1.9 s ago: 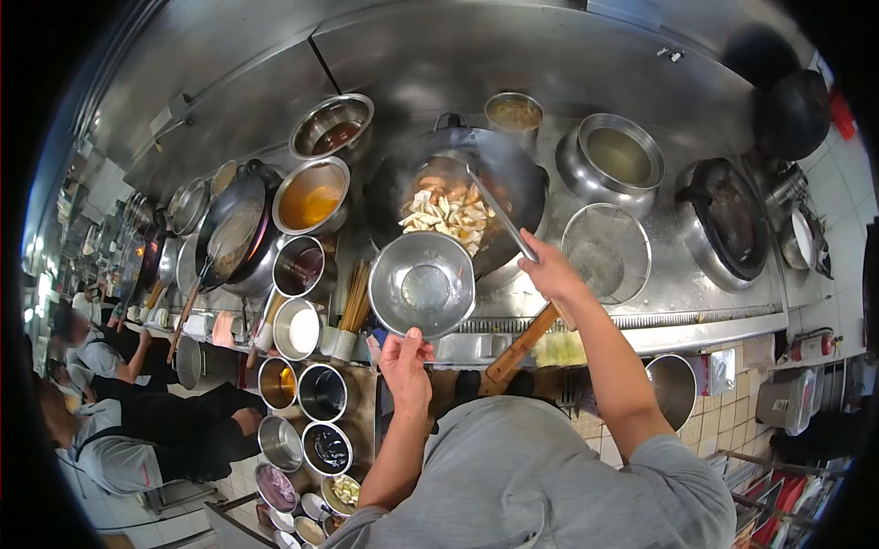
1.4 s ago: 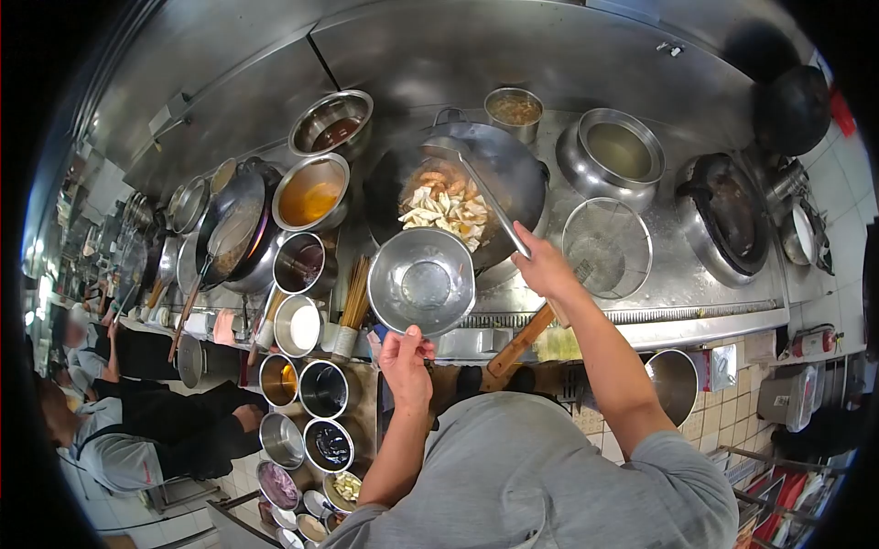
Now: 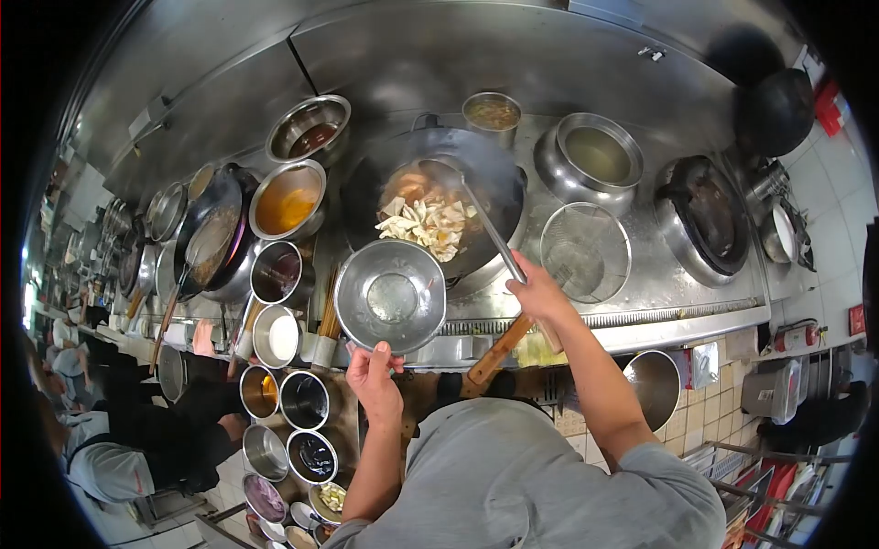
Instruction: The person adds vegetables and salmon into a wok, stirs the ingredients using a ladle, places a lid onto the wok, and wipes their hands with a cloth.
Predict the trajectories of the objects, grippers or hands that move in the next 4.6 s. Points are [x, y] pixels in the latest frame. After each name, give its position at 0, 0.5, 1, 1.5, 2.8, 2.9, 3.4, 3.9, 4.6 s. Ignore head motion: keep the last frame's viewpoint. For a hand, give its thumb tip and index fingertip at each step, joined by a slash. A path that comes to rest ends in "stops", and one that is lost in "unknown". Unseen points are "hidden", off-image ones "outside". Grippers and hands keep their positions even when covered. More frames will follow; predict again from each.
empty steel mixing bowl: [390, 295] [395, 293] [388, 283] [368, 275] [496, 312] [484, 310] [453, 308] [474, 313] [441, 321]
long steel ladle: [490, 229] [483, 211] [510, 221] [550, 224] [472, 265] [469, 264] [447, 244] [485, 217] [467, 207]
left hand: [379, 345]/[383, 359] [382, 342]/[385, 357] [379, 335]/[382, 348] [356, 333]/[362, 340] [479, 359]/[474, 374] [470, 358]/[466, 374] [442, 369]/[441, 382] [456, 368]/[451, 382] [433, 373]/[431, 387]
right hand: [512, 283]/[514, 252] [509, 259]/[508, 224] [531, 288]/[534, 251] [552, 304]/[561, 285] [543, 375]/[539, 371] [534, 361]/[529, 355] [507, 314]/[503, 305] [526, 317]/[518, 306] [503, 273]/[497, 257]

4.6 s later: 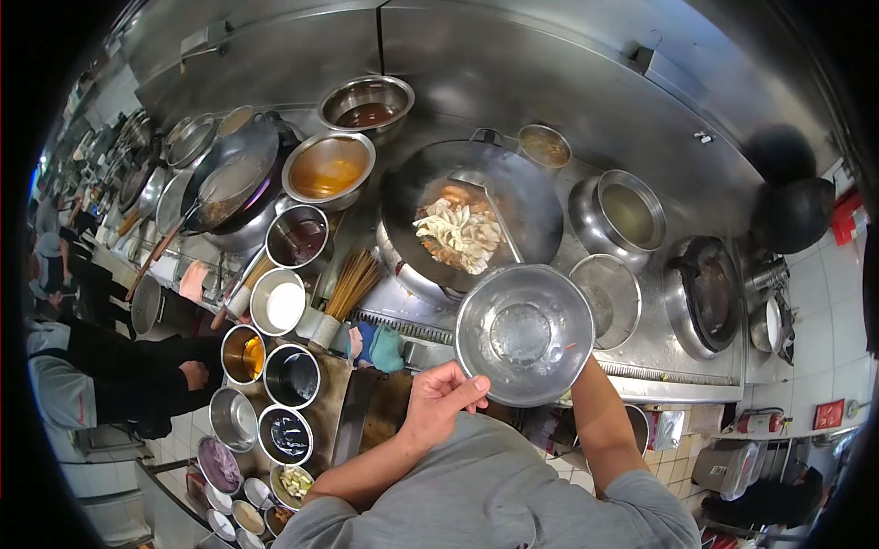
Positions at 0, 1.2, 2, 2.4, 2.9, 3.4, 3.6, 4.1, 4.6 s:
empty steel mixing bowl: [525, 334] [549, 345] [590, 529] outside outside outside outside hidden hidden
long steel ladle: [503, 229] [583, 326] [569, 338] [569, 338] [569, 338] [569, 338] [569, 338] [569, 338] [592, 337]
white cloth towel: hidden hidden [434, 372] [434, 372] [434, 372] [434, 372] [434, 372] [431, 388] [424, 391]
left hand: [482, 381]/[475, 394] [510, 380]/[499, 389] [555, 532]/[548, 526] [469, 494]/[471, 486] [455, 477]/[455, 475] [426, 427]/[429, 407] [419, 404]/[408, 385] [430, 388]/[429, 393] [420, 402]/[415, 403]
right hand: [538, 301]/[536, 285] [575, 412]/[563, 400] outside/[557, 547] outside outside outside outside [534, 422]/[528, 419] [565, 392]/[566, 389]

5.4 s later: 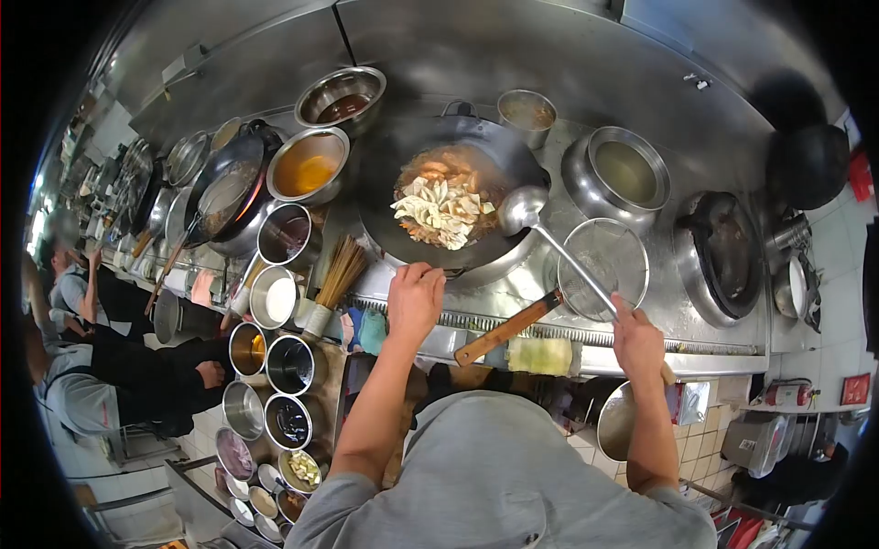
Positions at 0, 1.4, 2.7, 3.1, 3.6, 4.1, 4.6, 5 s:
long steel ladle: [563, 254] [461, 223] [508, 225] [596, 240] [590, 308] [571, 314] stops
white cloth towel: hidden hidden hidden hidden hidden [474, 367] [448, 363] [435, 360]
left hand: [441, 280]/[440, 272] [447, 282]/[444, 271] [444, 286]/[445, 272] [427, 346]/[423, 333] [429, 367]/[418, 359] [460, 352]/[452, 344] [427, 372]/[414, 366] [431, 376]/[428, 372]
right hand: [617, 326]/[616, 297] [531, 272]/[510, 243] [517, 275]/[524, 266] [556, 310]/[562, 302] [549, 344]/[548, 344] [542, 356]/[536, 361] [551, 388]/[541, 395] [562, 452]/[560, 452]

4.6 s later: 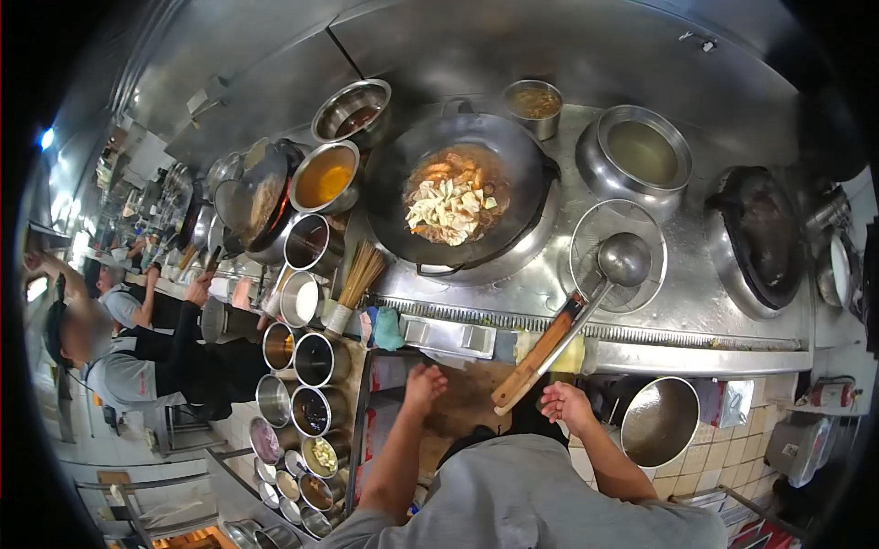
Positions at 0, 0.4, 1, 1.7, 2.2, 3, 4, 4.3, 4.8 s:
white cloth towel: [459, 358] [453, 355] [443, 411] [448, 402] [460, 407] [457, 402] [455, 356] stops
left hand: [436, 367]/[426, 362] [445, 371]/[444, 368] [427, 466]/[428, 463] [438, 464]/[434, 466] [468, 465]/[464, 470] [459, 467]/[458, 471] [441, 529]/[443, 531] [412, 526]/[416, 527] [410, 540]/[413, 538]
right hand: [557, 386]/[548, 393] [571, 454]/[571, 454] [432, 461]/[438, 464] [501, 450]/[513, 453] [561, 453]/[567, 456] [572, 440]/[577, 445] [499, 445]/[501, 443] [423, 439]/[423, 434] [359, 406]/[357, 402]

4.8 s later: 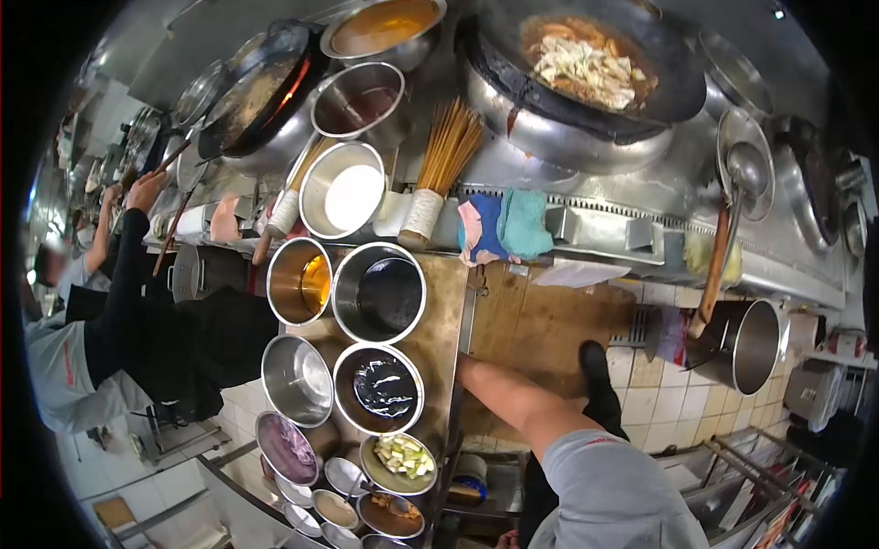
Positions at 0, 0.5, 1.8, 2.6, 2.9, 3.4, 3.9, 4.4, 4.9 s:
steel wok lid with brass knob: hidden hidden [646, 435] [585, 38] [594, 50] stops
white cloth towel: [580, 274] [580, 274] [580, 274] hidden hidden hidden [572, 296] [630, 347] [622, 354]
right hand: [425, 366]/[419, 360] [416, 372]/[411, 366] [776, 414]/[776, 395] outside outside [754, 319]/[752, 304] [766, 372]/[763, 362] [665, 389]/[650, 406] [650, 413]/[646, 409]

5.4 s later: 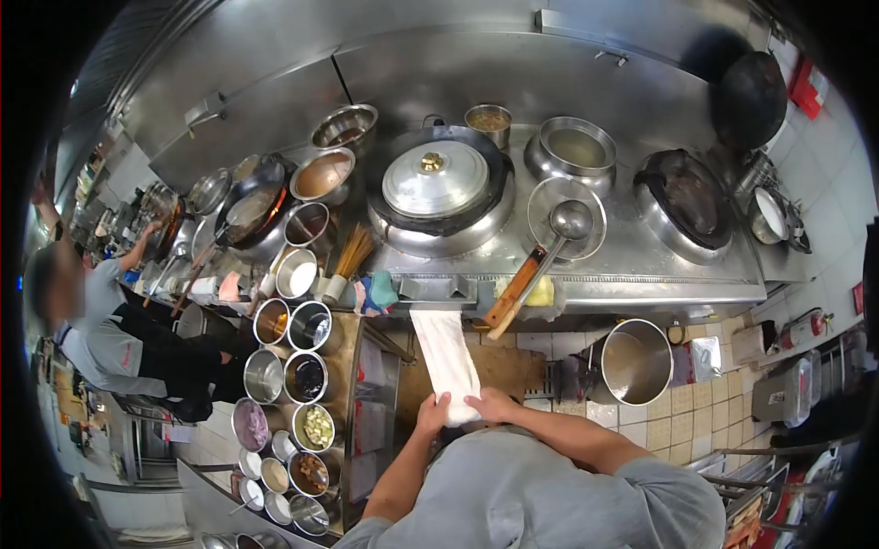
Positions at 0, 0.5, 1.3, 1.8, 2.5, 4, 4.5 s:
white cloth towel: [446, 360] [403, 314] [429, 351] [418, 360] stops
left hand: [447, 394]/[449, 397] [423, 330]/[422, 327] [433, 416]/[425, 421] [413, 427]/[412, 425] [414, 422]/[417, 423] [431, 420]/[426, 423] [433, 421]/[429, 425]
right hand: [465, 400]/[478, 404] [550, 423]/[552, 421] [555, 424]/[556, 422] [510, 407]/[512, 408] [538, 417]/[542, 418] stops

